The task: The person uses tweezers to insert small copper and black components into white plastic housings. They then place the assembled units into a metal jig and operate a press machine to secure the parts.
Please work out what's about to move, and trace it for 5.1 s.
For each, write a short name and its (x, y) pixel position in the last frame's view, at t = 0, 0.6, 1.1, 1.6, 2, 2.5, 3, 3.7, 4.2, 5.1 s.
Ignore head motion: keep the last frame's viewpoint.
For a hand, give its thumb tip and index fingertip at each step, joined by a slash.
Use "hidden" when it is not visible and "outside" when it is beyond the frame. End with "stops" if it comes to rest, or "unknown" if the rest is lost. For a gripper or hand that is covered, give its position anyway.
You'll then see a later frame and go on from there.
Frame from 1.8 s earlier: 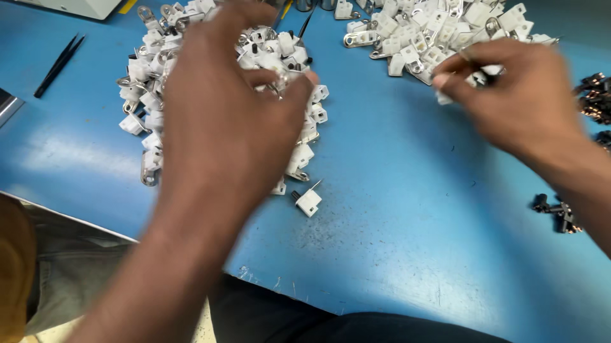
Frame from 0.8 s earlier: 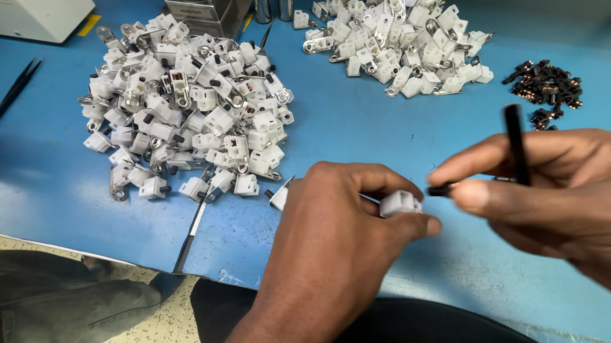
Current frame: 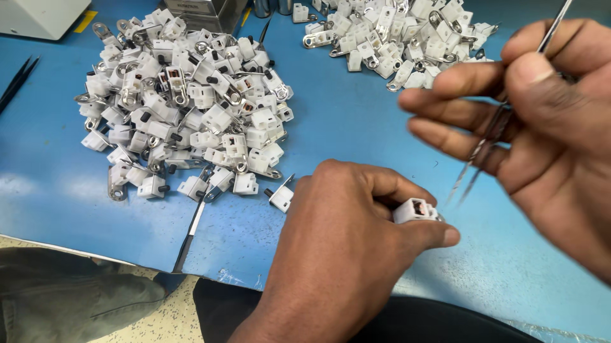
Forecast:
black ESD tweezers: (511, 100) (504, 90) (459, 70) (445, 173) (558, 160) (549, 160) (500, 173) (499, 156) (541, 113) (506, 120)
white plastic housing with metal tab: (415, 212) (416, 202) (281, 111) hidden hidden hidden hidden hidden hidden hidden
white plastic housing with metal tab: hidden hidden hidden (388, 188) (412, 226) (406, 227) (414, 202) (431, 192) (413, 193) (428, 184)
small black and copper component: hidden hidden hidden hidden (506, 173) (469, 187) (419, 205) (443, 187) (418, 187) (437, 178)
left hand: (452, 236)/(423, 225) (447, 229)/(412, 219) (307, 133)/(284, 126) (407, 204)/(378, 154) (443, 246)/(421, 236) (431, 250)/(413, 243) (438, 220)/(420, 218) (461, 210)/(433, 188) (445, 211)/(423, 199) (466, 201)/(443, 189)
right hand: (528, 66)/(509, 61) (492, 81)/(484, 69) (430, 83)/(446, 67) (415, 187)/(415, 195) (513, 177)/(522, 169) (511, 179)/(519, 169) (452, 193)/(461, 195) (465, 137)/(454, 145) (554, 77)/(531, 71) (544, 87)/(467, 99)

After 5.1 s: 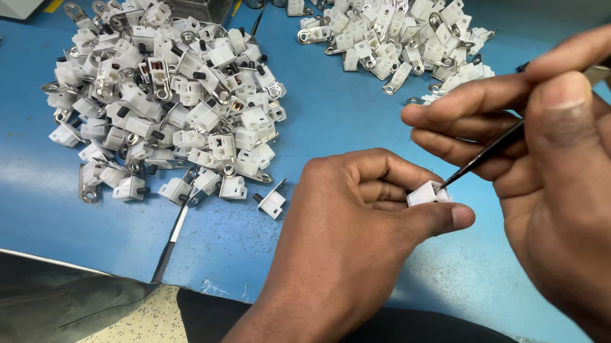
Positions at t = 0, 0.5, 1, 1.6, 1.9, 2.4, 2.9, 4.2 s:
black ESD tweezers: (516, 133) (462, 106) (477, 118) (502, 138) (477, 202) (524, 111) (518, 134) (532, 134)
white plastic housing with metal tab: (428, 195) (271, 94) hidden hidden hidden hidden hidden hidden
white plastic housing with metal tab: (430, 105) (430, 105) (378, 227) (403, 214) (389, 193) (411, 208) (409, 203) (404, 204)
small black and copper component: hidden hidden hidden (444, 168) (439, 178) (428, 202) (425, 197) (419, 200)
left hand: (468, 216)/(443, 201) (299, 103)/(284, 81) (430, 227)/(422, 236) (446, 240)/(401, 227) (430, 193)/(413, 191) (455, 236)/(421, 220) (452, 225)/(418, 213) (430, 230)/(399, 217)
right hand: (562, 102)/(473, 108) (429, 108)/(451, 85) (434, 224)/(426, 182) (459, 161)/(451, 152) (436, 200)/(421, 187) (555, 113)/(531, 102) (561, 100)/(515, 89) (498, 130)/(476, 120)

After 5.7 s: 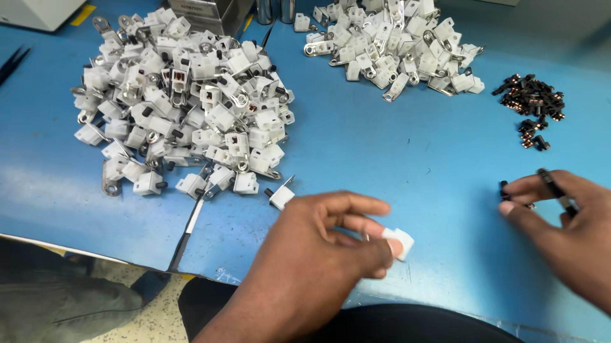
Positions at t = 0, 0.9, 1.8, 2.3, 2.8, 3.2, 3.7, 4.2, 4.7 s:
black ESD tweezers: (565, 200) (556, 167) (519, 107) (491, 140) (496, 75) (522, 182) (528, 162) (468, 196) (517, 122)
white plastic housing with metal tab: (398, 243) (433, 197) (413, 206) (395, 210) (225, 40) hidden hidden hidden hidden
white plastic housing with metal tab: hidden hidden hidden hidden (467, 82) (410, 225) (407, 212) (399, 214) (403, 208)
small black and copper component: (504, 191) (438, 186) (428, 201) hidden hidden hidden hidden hidden hidden
small black and copper component: hidden hidden hidden hidden (506, 193) (506, 193) (474, 184) (418, 205) (421, 201)
left hand: (403, 254)/(393, 227) (448, 216)/(412, 233) (434, 221)/(419, 215) (420, 214)/(408, 200) (269, 97)/(255, 37) (429, 236)/(417, 232) (432, 228)/(418, 214) (421, 229)/(419, 215) (424, 222)/(417, 197)
right hand: (503, 211)/(512, 199) (461, 178)/(465, 166) (505, 93)/(470, 86) (464, 141)/(461, 131) (459, 90)/(480, 77) (472, 205)/(475, 182) (486, 175)/(475, 178) (445, 196)/(437, 184) (523, 105)/(504, 97)

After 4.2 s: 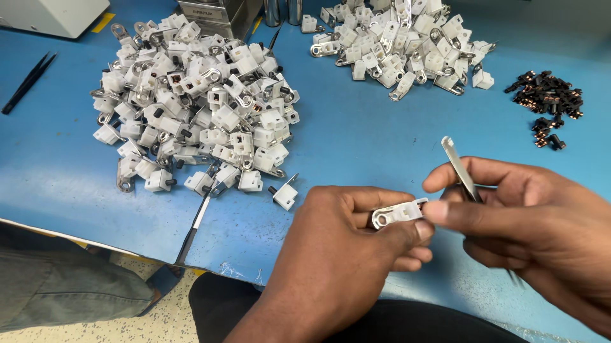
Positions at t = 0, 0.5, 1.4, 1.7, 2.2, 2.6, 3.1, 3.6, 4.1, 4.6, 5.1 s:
black ESD tweezers: (475, 195) (519, 119) (545, 57) (494, 80) (548, 191) (575, 211) (565, 198) (538, 182) (480, 185) (537, 129) (532, 113)
white plastic housing with metal tab: (401, 212) (405, 206) (325, 114) hidden hidden hidden hidden hidden hidden hidden hidden
white plastic housing with metal tab: (482, 79) (482, 79) (482, 79) (478, 88) (414, 254) (414, 241) (415, 243) (420, 210) (416, 212) (429, 209) (430, 198)
small black and copper component: (544, 209) (544, 209) (544, 209) (544, 209) (531, 202) (521, 197) (495, 198) (460, 198) (455, 202) (449, 206) hidden
left hand: (422, 228)/(422, 214) (424, 220)/(420, 196) (326, 140)/(323, 105) (261, 93)/(232, 29) (424, 225)/(419, 245) (453, 256)/(425, 252) (444, 266)/(423, 251) (438, 225)/(425, 218) (434, 224)/(435, 207) (449, 230)/(434, 220) (457, 216)/(441, 212)
right hand: (450, 195)/(443, 184) (524, 102)/(505, 93) (500, 81)/(513, 64) (472, 96)/(484, 96) (491, 209)/(501, 197) (530, 215)/(554, 213) (506, 194)/(533, 185) (480, 206)/(488, 194) (440, 203)/(451, 211) (562, 98)/(523, 97) (502, 95)/(455, 101)

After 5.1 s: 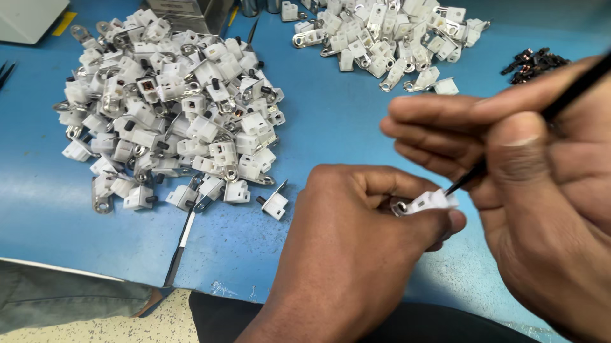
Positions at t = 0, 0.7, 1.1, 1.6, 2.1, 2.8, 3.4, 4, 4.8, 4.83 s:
black ESD tweezers: (544, 116) (523, 165) (520, 186) (581, 158) (540, 234) (556, 125) (549, 108) (454, 157) (597, 136) (598, 142)
white plastic housing with metal tab: hidden hidden hidden (440, 175) (421, 217) (427, 206) (391, 171) hidden hidden hidden
white plastic housing with metal tab: (446, 88) (446, 88) (446, 88) (446, 88) (446, 88) (446, 88) (446, 88) (410, 167) (372, 194) (372, 195)
small black and copper component: hidden (478, 157) (474, 175) (492, 158) (429, 200) (432, 196) hidden hidden hidden hidden
bunch of black and copper components: hidden hidden hidden hidden (548, 115) (548, 115) (548, 115) (548, 115) (541, 124) (539, 130)
left hand: (459, 222)/(442, 215) (226, 87)/(199, 37) (435, 84)/(470, 63) (447, 187)/(445, 173) (446, 236)/(423, 205) (443, 233)/(422, 204) (398, 190)/(389, 161) (411, 184)/(377, 144) (396, 194)/(380, 193) (396, 195)/(381, 193)
right hand: (511, 99)/(454, 100) (476, 168)/(482, 154) (471, 189)/(477, 169) (504, 147)/(493, 144) (454, 202)/(440, 182) (583, 93)/(547, 93) (546, 82)/(534, 72) (437, 187)/(434, 170) (569, 137)/(569, 131) (563, 144)/(561, 137)

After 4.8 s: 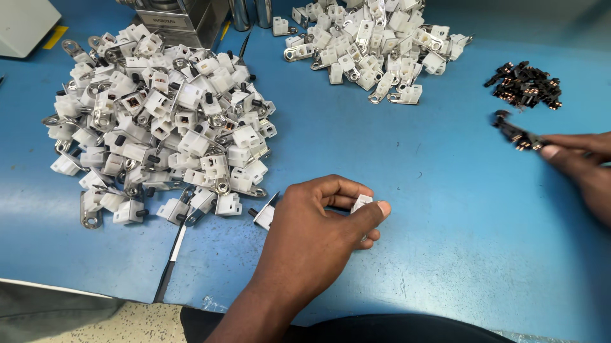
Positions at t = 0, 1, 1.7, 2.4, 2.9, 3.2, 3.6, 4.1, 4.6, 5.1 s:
black ESD tweezers: (578, 150) (591, 167) (553, 147) (494, 115) (502, 123) (501, 121) (502, 136) (510, 195) (519, 218) (554, 147)
white plastic housing with metal tab: (362, 205) (371, 226) (388, 237) (382, 225) (393, 206) (393, 207) (394, 203) hidden hidden hidden
white plastic housing with metal tab: (408, 95) (408, 95) (408, 95) (408, 95) (408, 95) (408, 95) (408, 95) (408, 95) (416, 99) (412, 169)
small black and copper component: hidden (510, 160) (463, 181) (392, 213) (404, 195) (402, 195) hidden hidden hidden hidden
small black and copper component: hidden hidden hidden hidden hidden hidden hidden (463, 184) (445, 206) (434, 163)
bunch of black and copper components: (522, 138) (469, 182) (469, 182) (469, 182) (469, 182) (469, 182) (469, 182) (469, 182) (469, 182) hidden
left hand: (385, 205)/(371, 203) (393, 240)/(373, 210) (418, 261)/(400, 231) (413, 246)/(393, 218) (422, 234)/(400, 205) (425, 229)/(400, 207) (437, 215)/(405, 186) (238, 157)/(237, 119) (412, 109)/(408, 92) (429, 181)/(421, 158)
right hand: (546, 152)/(543, 145) (513, 169)/(516, 167) (425, 216)/(434, 200) (454, 146)/(437, 144) (473, 140)/(464, 129) (442, 157)/(435, 147) (432, 157)/(428, 144) (471, 194)/(484, 178) (461, 212)/(467, 211) (454, 167)/(457, 161)

